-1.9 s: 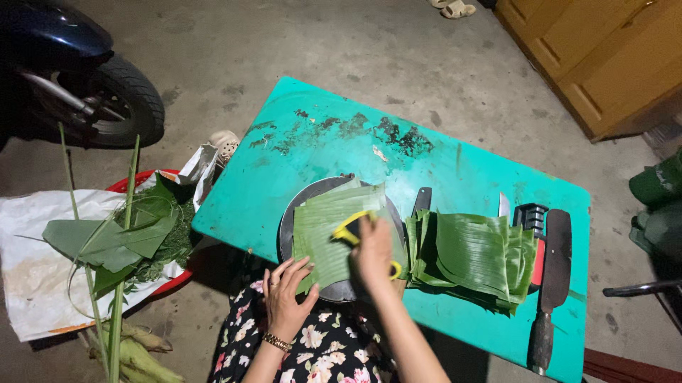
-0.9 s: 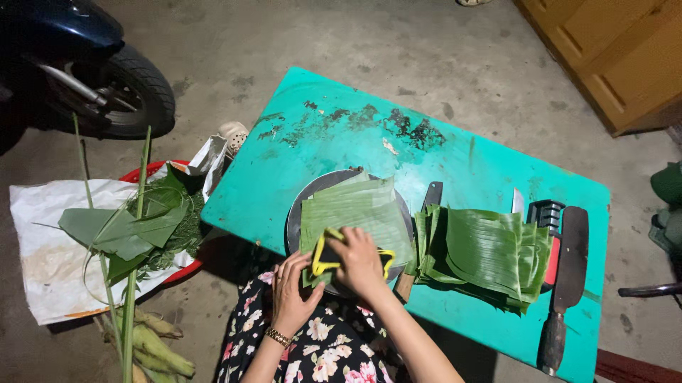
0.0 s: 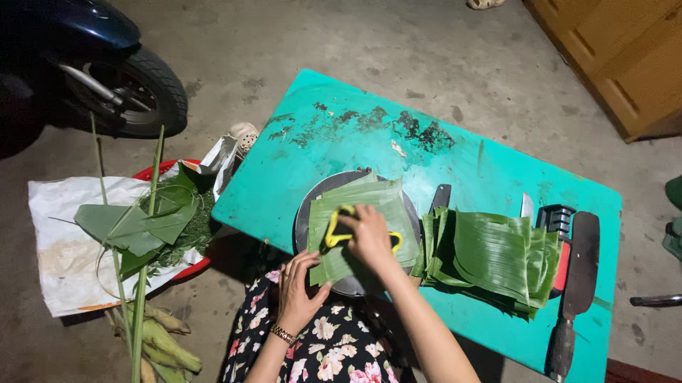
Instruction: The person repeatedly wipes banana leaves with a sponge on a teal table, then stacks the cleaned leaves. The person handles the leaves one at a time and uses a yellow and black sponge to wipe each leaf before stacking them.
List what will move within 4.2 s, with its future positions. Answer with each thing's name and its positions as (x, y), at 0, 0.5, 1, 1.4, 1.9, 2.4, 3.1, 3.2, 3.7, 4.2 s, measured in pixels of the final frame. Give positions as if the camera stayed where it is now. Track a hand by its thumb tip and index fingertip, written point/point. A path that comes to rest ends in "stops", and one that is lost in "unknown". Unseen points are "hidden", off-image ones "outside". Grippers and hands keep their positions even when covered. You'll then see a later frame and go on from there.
black cleaning pad with yellow trim: (346, 228) (394, 211) (395, 211) (422, 204) (411, 232) (381, 209) (363, 228) (385, 212) (407, 204) (411, 208)
cut banana leaf piece: (359, 232) (354, 232) (357, 233) (362, 224) (365, 235) (356, 238) (366, 234) (358, 239) (365, 230) (349, 217)
left hand: (329, 283)/(317, 261) (332, 263)/(313, 241) (339, 249)/(320, 232) (335, 226)/(328, 220) (339, 280)/(345, 272) (341, 278)/(345, 272) (339, 279)/(340, 274) (340, 280)/(341, 273) (338, 252)/(311, 229) (316, 241)/(306, 232)
right hand: (354, 242)/(341, 218) (395, 229)/(399, 200) (396, 229)/(399, 200) (418, 218)/(422, 196) (404, 237)/(407, 226) (387, 226)/(381, 199) (372, 242)/(358, 218) (390, 233)/(386, 204) (405, 221)/(406, 199) (407, 226)/(411, 201)

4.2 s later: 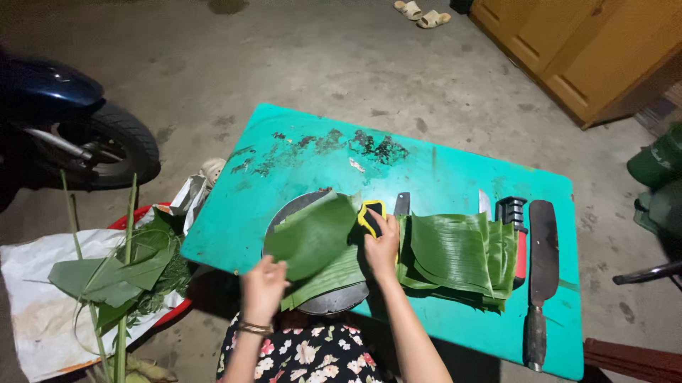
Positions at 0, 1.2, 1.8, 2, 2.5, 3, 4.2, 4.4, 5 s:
black cleaning pad with yellow trim: (372, 218) (353, 223) (358, 222) (362, 219) (294, 269) (355, 227) (283, 258) (290, 276) (331, 244)
cut banana leaf piece: (313, 235) (445, 253) (454, 250) stops
cut banana leaf piece: (330, 274) (330, 274) (319, 249) (319, 249) (328, 240) (314, 249) (332, 241) (331, 241) (315, 247)
left hand: (284, 263)/(274, 256) (408, 244)/(402, 232) (296, 267)/(294, 257) (293, 290)/(291, 281) (297, 300)/(297, 294) (299, 300)/(297, 298) (295, 310)/(293, 308) stops
right hand: (371, 236)/(371, 211) (359, 231)/(357, 215) (360, 237)/(360, 214) (363, 234)/(362, 210) (305, 283)/(295, 255) (359, 245)/(356, 221) (297, 267)/(285, 248) (304, 288)/(291, 264) (342, 258)/(335, 234)

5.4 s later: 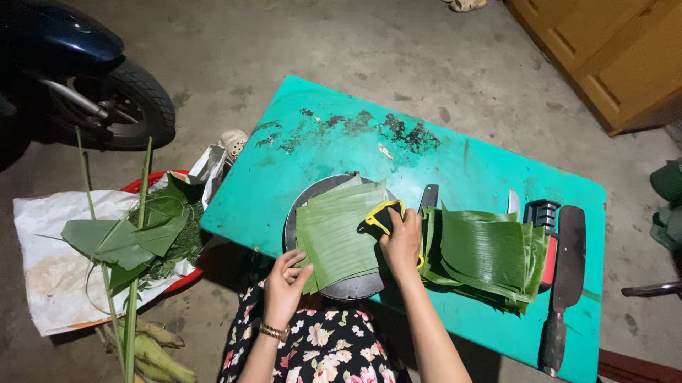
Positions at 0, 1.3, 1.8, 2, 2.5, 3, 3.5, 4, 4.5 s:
black cleaning pad with yellow trim: (386, 217) (400, 225) (360, 218) (380, 201) stops
cut banana leaf piece: (341, 236) (357, 243) (349, 245) (348, 247) (349, 247) (351, 241) (404, 207) (482, 250) (481, 250)
left hand: (311, 268)/(297, 251) (327, 278)/(334, 269) (324, 279)/(329, 270) (322, 275)/(325, 265) (329, 269)/(314, 257) (331, 262)/(315, 268) (342, 238)/(323, 246) (438, 249)/(429, 228) (415, 248)/(409, 230)
right hand: (387, 236)/(389, 211) (400, 252)/(400, 222) (369, 235)/(361, 213) (386, 218)/(380, 197) (387, 216)/(385, 196) (385, 214)/(387, 196) (375, 217)/(380, 205) (381, 220)/(388, 199) (380, 219)/(386, 199)

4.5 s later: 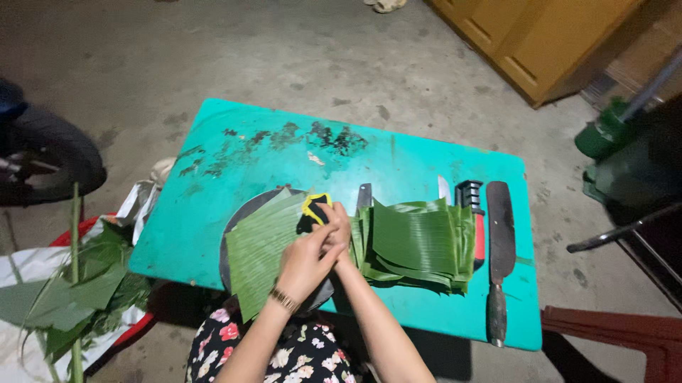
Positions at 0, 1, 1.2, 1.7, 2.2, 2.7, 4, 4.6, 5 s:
black cleaning pad with yellow trim: (317, 210) (249, 260) (282, 223) (269, 259) (259, 302) (248, 256) (273, 252) (322, 216) (323, 216)
cut banana leaf piece: (266, 252) (288, 235) (274, 245) (288, 233) (295, 245) (294, 234) (290, 237) (280, 247) (280, 247)
left hand: (342, 247)/(335, 231) (256, 302)/(248, 290) (259, 299)/(250, 291) (250, 299)/(248, 288) (250, 302)/(225, 286) (252, 293)/(229, 286) (250, 298)/(246, 289) (259, 314)/(255, 294) (258, 314)/(253, 295)
right hand: (315, 225)/(318, 204) (263, 278)/(253, 249) (293, 241)/(285, 213) (281, 273)/(273, 246) (274, 315)/(254, 286) (265, 265)/(249, 246) (289, 265)/(276, 240) (328, 233)/(323, 208) (329, 232)/(323, 208)

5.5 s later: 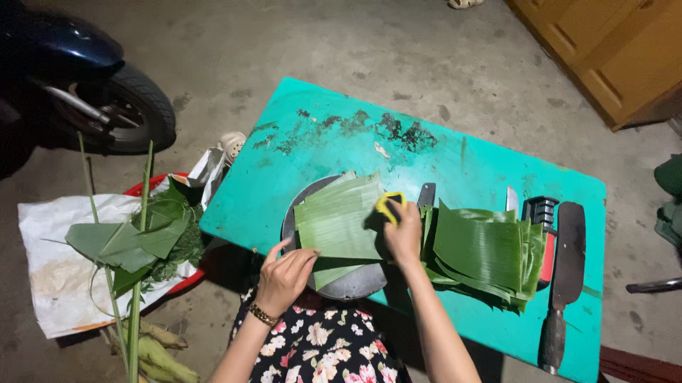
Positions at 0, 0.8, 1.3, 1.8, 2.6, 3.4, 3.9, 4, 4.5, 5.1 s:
black cleaning pad with yellow trim: (392, 207) (314, 248) (393, 204) (331, 236) (393, 204) (379, 208) (388, 208) (389, 208) (369, 209) (305, 226)
cut banana leaf piece: (340, 226) (366, 239) (344, 250) (362, 244) (322, 219) (478, 247) stops
cut banana leaf piece: hidden (331, 212) (331, 212) (331, 212) (331, 212) (331, 212) (331, 212) (334, 219) (337, 229) (351, 217)
left hand: (312, 261)/(313, 255) (309, 249)/(304, 227) (313, 245)/(307, 233) (310, 250)/(303, 234) (262, 228)/(256, 215) (449, 213)/(445, 196) (378, 242)/(377, 227) (341, 258)/(339, 246) (313, 279)/(312, 268) (312, 279)/(313, 267)
right hand: (389, 222)/(390, 198) (324, 264)/(316, 233) (393, 222)/(394, 193) (342, 253)/(335, 222) (388, 224)/(389, 200) (371, 223)/(381, 216) (386, 224)/(390, 202) (388, 223)/(390, 201) (372, 232)/(371, 206) (317, 232)/(305, 208)

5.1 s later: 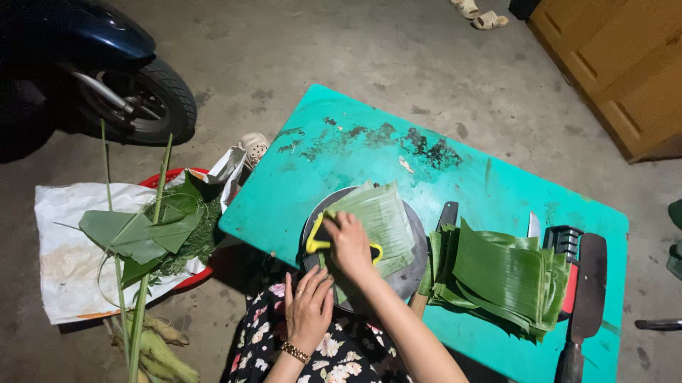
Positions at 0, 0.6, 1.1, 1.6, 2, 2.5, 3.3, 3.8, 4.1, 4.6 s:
black cleaning pad with yellow trim: (324, 236) (320, 237) (320, 262) (391, 202) (323, 251) (403, 223) (422, 263) (418, 262) (412, 260) (371, 263)
cut banana leaf piece: (370, 231) (373, 231) (367, 228) (356, 241) (370, 227) (359, 244) (368, 233) (366, 227) (369, 235) (393, 224)
left hand: (329, 292)/(330, 280) (329, 292)/(329, 282) (324, 299)/(322, 286) (331, 290)/(332, 278) (327, 295)/(326, 284) (332, 288)/(330, 282) (328, 272)/(327, 268) (317, 246)/(318, 242) (321, 241)/(320, 235) (360, 263)/(352, 237)
right hand: (336, 244)/(326, 218) (333, 247)/(319, 225) (330, 278)/(322, 250) (390, 224)/(396, 193) (340, 266)/(332, 234) (406, 244)/(404, 217) (442, 239)/(410, 228) (452, 241)/(425, 226) (449, 238)/(420, 228) (399, 260)/(407, 234)

